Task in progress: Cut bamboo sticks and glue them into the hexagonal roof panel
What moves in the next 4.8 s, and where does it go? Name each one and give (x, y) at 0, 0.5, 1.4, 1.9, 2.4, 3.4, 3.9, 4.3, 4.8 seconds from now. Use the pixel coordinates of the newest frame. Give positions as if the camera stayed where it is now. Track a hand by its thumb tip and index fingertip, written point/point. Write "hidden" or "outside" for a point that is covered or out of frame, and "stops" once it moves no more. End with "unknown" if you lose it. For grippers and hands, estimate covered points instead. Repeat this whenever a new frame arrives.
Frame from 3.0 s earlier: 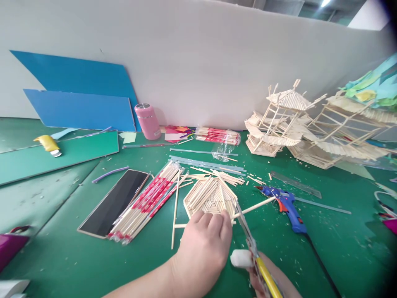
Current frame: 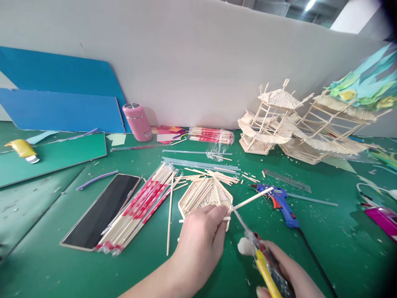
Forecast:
bamboo stick: (231, 210) (227, 206) (214, 229) (217, 229) (196, 226) (218, 215) (218, 206) stops
short bamboo stick: (226, 219) (222, 210) (207, 234) (205, 229) (190, 228) (216, 216) (216, 205) (221, 209) (223, 204)
long bamboo stick: (170, 214) (170, 214) (170, 214) (170, 214) (170, 214) (170, 214) (167, 212) (182, 200) (201, 200)
bamboo stick offcut: hidden hidden hidden (225, 223) (243, 195) hidden hidden hidden hidden
left hand: (222, 216)/(230, 226) (219, 202)/(225, 213) (223, 233)/(223, 251) (220, 224)/(219, 241) (197, 201)/(197, 201) (208, 199)/(209, 196) (173, 207)/(168, 217) (183, 206)/(181, 219) (207, 189)/(211, 193)

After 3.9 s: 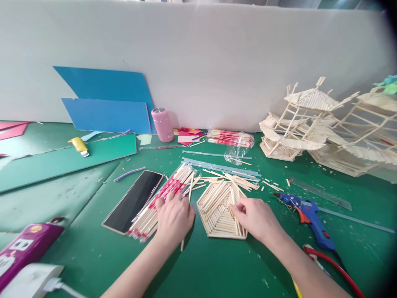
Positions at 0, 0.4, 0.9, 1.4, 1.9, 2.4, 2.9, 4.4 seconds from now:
short bamboo stick: (234, 209) (240, 213) (242, 208) (233, 207) (245, 201) (254, 204) (264, 213) (257, 229)
long bamboo stick: (187, 209) (203, 199) (222, 201) (225, 207) (231, 200) (231, 202) (253, 194) (258, 208)
left hand: (192, 205)/(187, 214) (203, 205)/(201, 218) (226, 192)/(231, 196) (232, 202)/(236, 206) (236, 190)/(239, 194) (226, 207)/(224, 219) (240, 196)/(241, 205) (258, 203)/(266, 210)
right hand: (233, 205)/(242, 218) (248, 201)/(250, 209) (245, 207)/(250, 218) (234, 207)/(235, 219) (245, 206)/(246, 216) (259, 211)/(253, 213) (255, 221)/(264, 234) (251, 235)/(247, 257)

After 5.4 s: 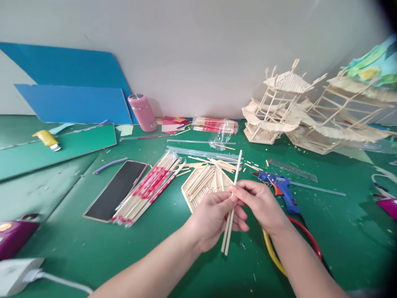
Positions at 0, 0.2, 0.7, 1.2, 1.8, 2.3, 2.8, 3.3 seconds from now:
scissors with red and yellow handles: (280, 225) (280, 225) (280, 225) (280, 225) (272, 222) (266, 225) (247, 228) (247, 225)
short bamboo stick: (228, 225) (226, 224) (225, 221) (223, 213) (208, 213) (206, 199) (207, 201) (212, 204)
long bamboo stick: (233, 203) (231, 201) (231, 198) (229, 193) (217, 189) (210, 191) (211, 194) (215, 199)
left hand: (239, 197)/(245, 208) (236, 194)/(243, 204) (239, 193)/(241, 204) (237, 194)/(236, 211) (225, 190)/(226, 205) (216, 193)/(213, 217) (216, 197)/(216, 220) (222, 201)/(221, 214)
right hand: (231, 190)/(233, 200) (229, 186)/(232, 198) (230, 185)/(228, 194) (232, 186)/(229, 195) (294, 255)/(288, 228) (269, 241)/(264, 219) (254, 256)/(245, 218) (257, 250)/(246, 220)

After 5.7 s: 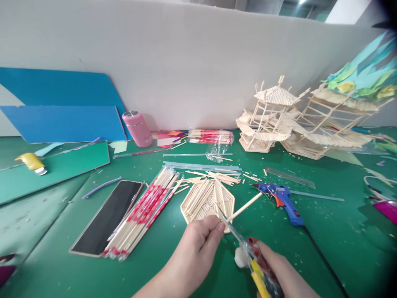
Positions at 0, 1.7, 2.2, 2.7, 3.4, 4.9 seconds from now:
scissors with red and yellow handles: hidden hidden hidden hidden (280, 242) (282, 263)
short bamboo stick: (221, 224) (218, 228) (212, 236) (210, 242) (218, 237) hidden
long bamboo stick: (228, 221) (225, 223) (224, 235) (222, 241) (224, 236) (221, 255)
left hand: (226, 224)/(224, 246) (226, 229)/(223, 251) (224, 236)/(221, 259) (222, 246)/(216, 270) (224, 239)/(219, 261) (220, 261)/(214, 283)

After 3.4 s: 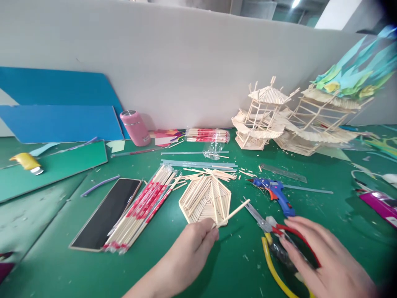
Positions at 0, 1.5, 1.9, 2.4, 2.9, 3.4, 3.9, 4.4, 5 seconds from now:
scissors with red and yellow handles: (273, 231) (256, 220) stops
short bamboo stick: (215, 227) hidden hidden (202, 223) (197, 235) (193, 204) (193, 203) (194, 208) (195, 217)
long bamboo stick: (220, 225) (217, 245) (210, 244) (207, 228) (216, 216) (199, 201) (199, 199) (201, 207) (203, 215)
bamboo stick offcut: hidden hidden hidden (228, 230) (232, 195) (212, 170) hidden hidden hidden
left hand: (220, 228)/(216, 249) (217, 249)/(211, 269) (209, 250)/(204, 271) (211, 225)/(210, 242) (221, 214)/(222, 226) (203, 199)/(206, 205) (200, 200)/(203, 214) (203, 206)/(209, 224) (203, 215)/(209, 233)
right hand: (281, 248)/(281, 228) (225, 244)/(224, 244) (218, 246)/(218, 246) (231, 238)/(235, 250) (235, 198)/(230, 204) (217, 168)/(213, 170) (202, 190)/(200, 196) (201, 202)/(204, 208) (205, 213)/(202, 214)

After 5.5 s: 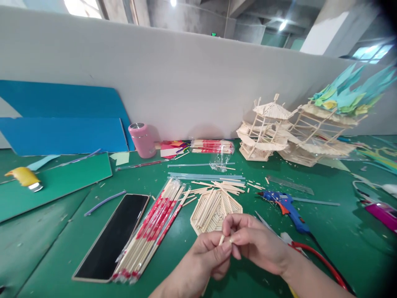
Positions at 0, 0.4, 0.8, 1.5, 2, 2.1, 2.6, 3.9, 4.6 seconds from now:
short bamboo stick: (220, 243) (212, 265) (216, 248) (233, 223) stops
long bamboo stick: (230, 241) (224, 240) (218, 253) (230, 217) (234, 217) stops
pair of chopsticks in red-printed wrapper: (163, 231) (163, 231) (163, 231) (180, 205) (180, 206) (182, 212) (233, 227) (247, 241) hidden
left hand: (229, 241)/(235, 260) (225, 239)/(229, 259) (208, 206)/(220, 223) (178, 211)/(173, 215) (177, 212)/(175, 219) (185, 216)/(183, 226) (230, 238)/(231, 259) (228, 258)/(227, 284) unknown
right hand: (232, 241)/(226, 236) (232, 248)/(225, 236) (219, 252)/(223, 262) (231, 217)/(243, 232) (235, 217)/(239, 229) (234, 220)/(235, 227) (235, 209)/(233, 222) (282, 204)/(272, 212) unknown

